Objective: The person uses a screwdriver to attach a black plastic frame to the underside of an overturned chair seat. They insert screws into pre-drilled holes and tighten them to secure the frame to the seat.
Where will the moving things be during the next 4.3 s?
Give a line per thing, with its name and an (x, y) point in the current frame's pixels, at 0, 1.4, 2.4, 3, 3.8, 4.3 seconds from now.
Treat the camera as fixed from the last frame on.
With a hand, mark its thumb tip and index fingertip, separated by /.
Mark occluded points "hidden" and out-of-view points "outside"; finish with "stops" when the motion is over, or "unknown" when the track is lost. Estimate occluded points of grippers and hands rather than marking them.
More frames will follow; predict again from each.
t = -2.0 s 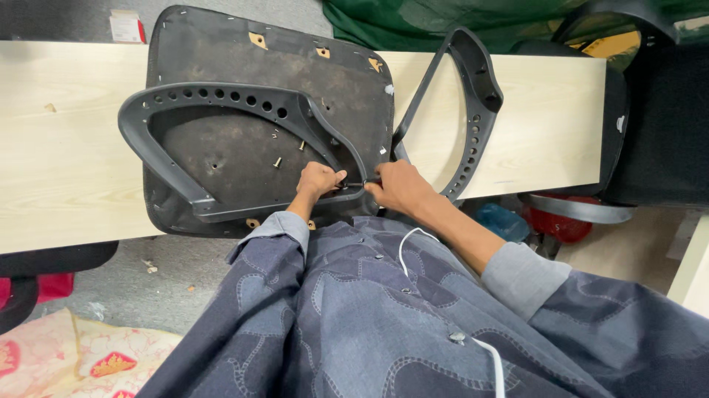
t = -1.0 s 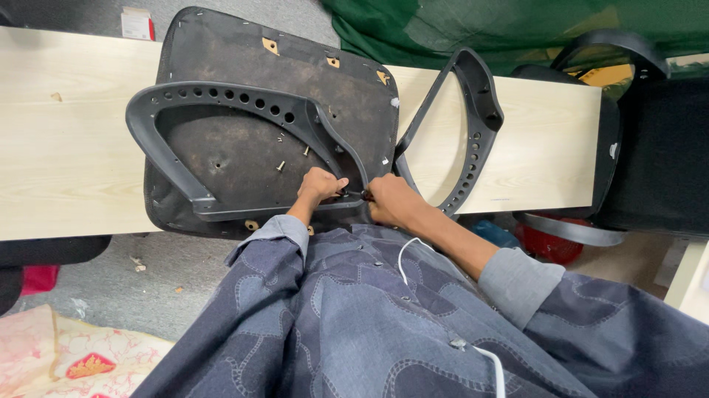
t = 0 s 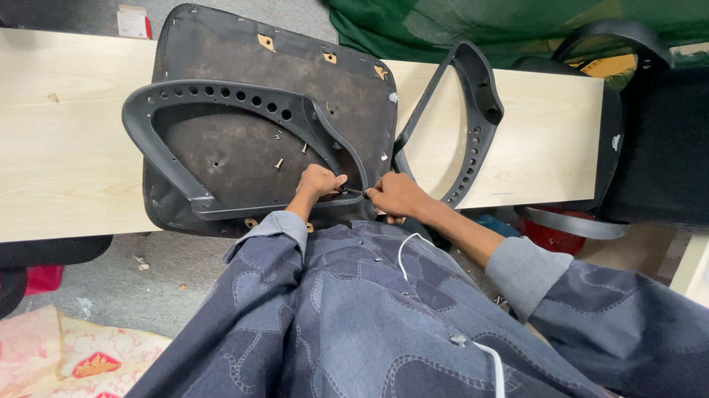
right hand: (369, 191)/(380, 208) (363, 197)/(375, 202) (360, 196)/(380, 206) (365, 206)/(374, 193) (365, 206)/(368, 195) (379, 195)/(380, 203)

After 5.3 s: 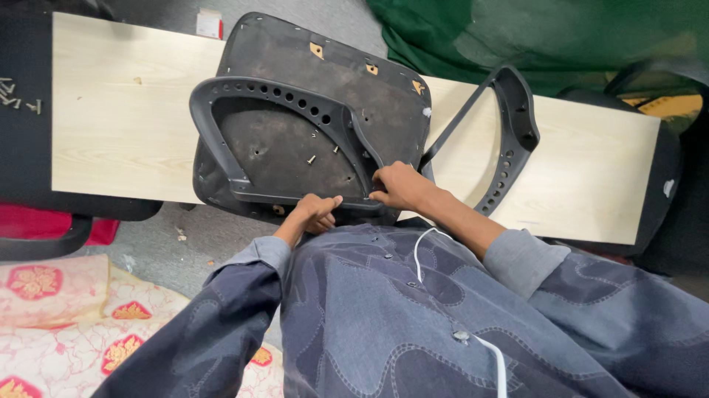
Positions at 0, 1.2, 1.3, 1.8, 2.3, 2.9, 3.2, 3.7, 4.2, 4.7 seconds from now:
black plastic armrest frame with holes: (322, 119) (315, 124) (317, 123) (350, 156) (364, 169) (362, 187) (375, 173) (386, 178) (376, 174) (384, 180)
red and black screwdriver: (379, 185) (364, 195) (355, 204) (351, 244) (325, 249) (299, 269) (321, 231) (299, 246) (287, 262) (309, 237)
left hand: (339, 198)/(329, 222) (336, 208)/(332, 197) (331, 212)/(329, 205) (324, 269)/(316, 266) (293, 261)/(283, 254) (269, 258)/(258, 246) (279, 247)/(272, 236) (282, 262)/(272, 251) (274, 261)/(270, 243) (279, 269)/(272, 249)
right hand: (374, 197)/(378, 185) (355, 212)/(351, 194) (347, 222)/(346, 201) (338, 265)/(338, 232) (286, 205)/(319, 236) (261, 271)/(319, 275) (289, 183)/(320, 229) (252, 234)/(311, 246) (240, 259)/(291, 270) (269, 191)/(302, 226)

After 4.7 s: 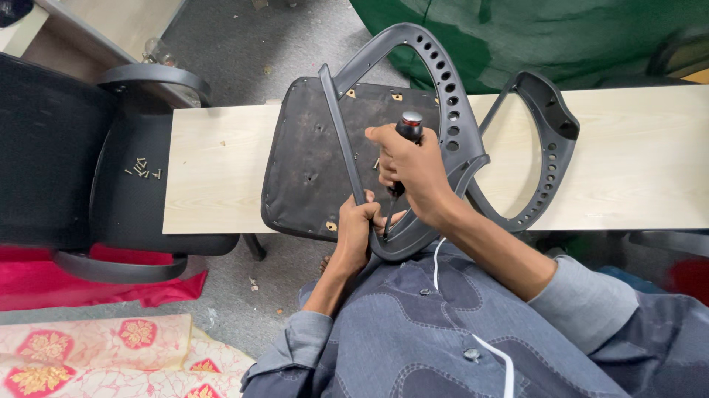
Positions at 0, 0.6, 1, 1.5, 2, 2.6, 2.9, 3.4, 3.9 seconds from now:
black plastic armrest frame with holes: (453, 133) (460, 133) (458, 133) (459, 135) (458, 136) (456, 136) (456, 131) (449, 117) (433, 105)
red and black screwdriver: (402, 161) (399, 170) (393, 172) (402, 164) (399, 171) (381, 169) (389, 173) (383, 165) (388, 158)
right hand: (372, 133)/(397, 153) (372, 167)/(408, 171) (361, 163)/(395, 178) (374, 136)/(397, 155) (367, 164)/(403, 171) (369, 174)/(359, 157) (380, 194)/(358, 163) (369, 193)/(372, 169) (377, 176)/(378, 155)

